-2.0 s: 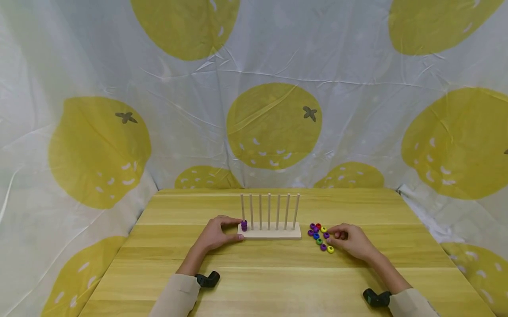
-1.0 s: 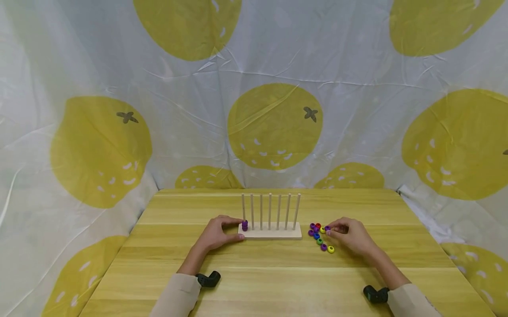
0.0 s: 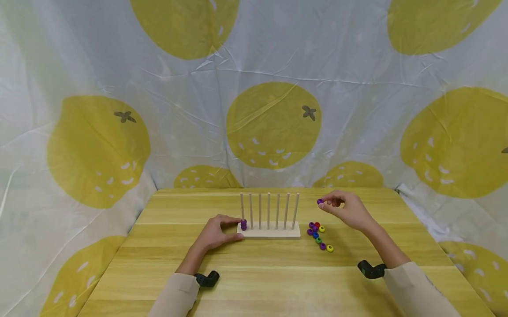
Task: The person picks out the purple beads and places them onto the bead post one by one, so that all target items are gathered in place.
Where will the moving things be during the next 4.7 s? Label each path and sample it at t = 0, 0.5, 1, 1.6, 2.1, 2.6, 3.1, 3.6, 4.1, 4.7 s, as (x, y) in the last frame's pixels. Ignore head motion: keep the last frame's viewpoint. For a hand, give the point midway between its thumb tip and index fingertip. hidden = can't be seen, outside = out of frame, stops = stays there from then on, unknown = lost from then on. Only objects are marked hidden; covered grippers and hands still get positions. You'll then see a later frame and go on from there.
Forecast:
purple bead: (320, 202) (299, 190) (278, 186) (252, 187) (242, 191) (241, 192) (243, 219) stops
right hand: (315, 205) (295, 194) (272, 189) (247, 192) (237, 195) (235, 197) (240, 193) (262, 190) (291, 190) (313, 204)

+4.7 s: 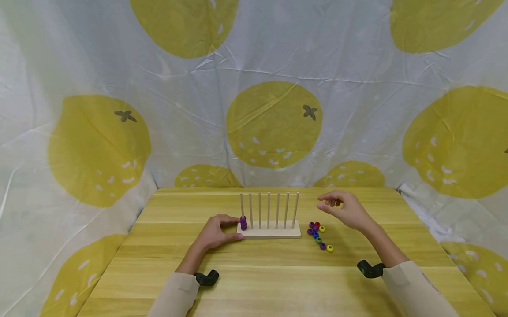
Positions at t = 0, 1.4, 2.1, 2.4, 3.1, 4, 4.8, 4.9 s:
purple bead: (314, 228) (314, 228) (315, 228) (316, 228) (319, 217) (312, 191) (291, 184) (288, 183)
right hand: (314, 204) (313, 230) (311, 231) (311, 231) (316, 221) (307, 196) (287, 187) (283, 187)

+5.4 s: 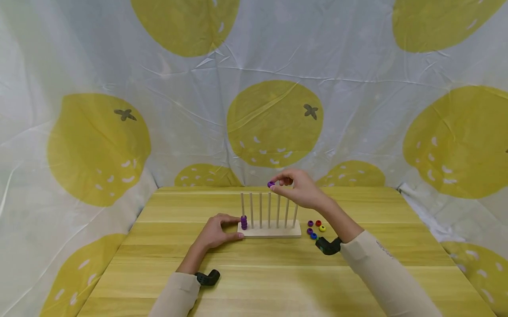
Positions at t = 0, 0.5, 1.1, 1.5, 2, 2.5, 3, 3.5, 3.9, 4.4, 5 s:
purple bead: (271, 184) (253, 187) (242, 189) (242, 190) (244, 215) stops
right hand: (265, 188) (248, 191) (237, 193) (236, 194) (237, 194) (247, 192) (272, 189) (300, 192) (309, 201) (311, 211) (310, 217)

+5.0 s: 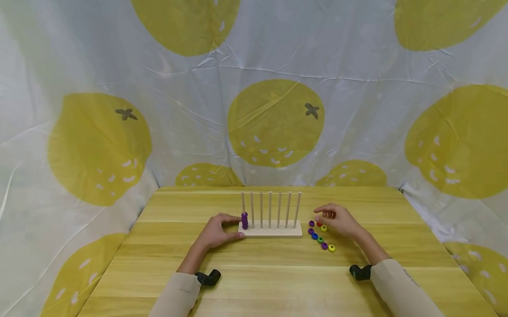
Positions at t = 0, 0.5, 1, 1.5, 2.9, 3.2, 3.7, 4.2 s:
purple bead: (311, 223) (311, 223) (312, 223) (312, 221) (308, 188) (298, 183) (274, 182) (255, 185)
right hand: (311, 217) (307, 221) (308, 224) (308, 224) (303, 191) (293, 186) (269, 185) (250, 189)

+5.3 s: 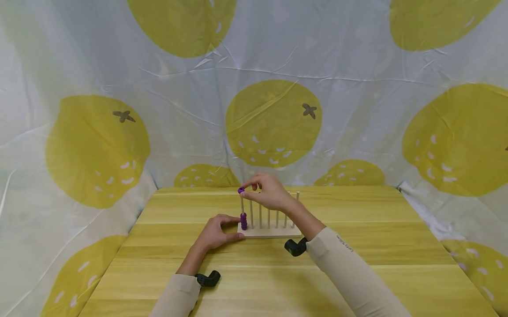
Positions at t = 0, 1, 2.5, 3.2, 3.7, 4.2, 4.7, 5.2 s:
purple bead: (241, 190) (243, 212) stops
right hand: (235, 194) (241, 193) (306, 203) (317, 229) (320, 239) (319, 246) stops

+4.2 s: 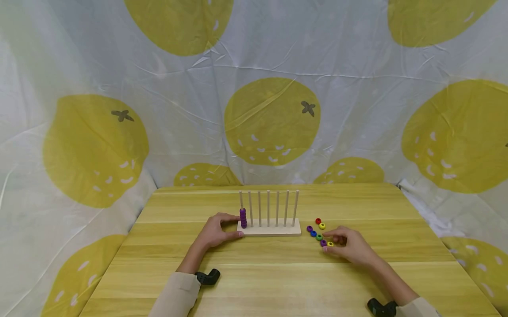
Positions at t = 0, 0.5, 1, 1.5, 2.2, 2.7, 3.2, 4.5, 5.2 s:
purple bead: (323, 243) (323, 243) (323, 240) (325, 228) (324, 203) (311, 194) (292, 185) (247, 185) (241, 190)
right hand: (319, 244) (317, 245) (318, 244) (320, 232) (319, 207) (306, 198) (286, 190) (240, 189) (235, 194)

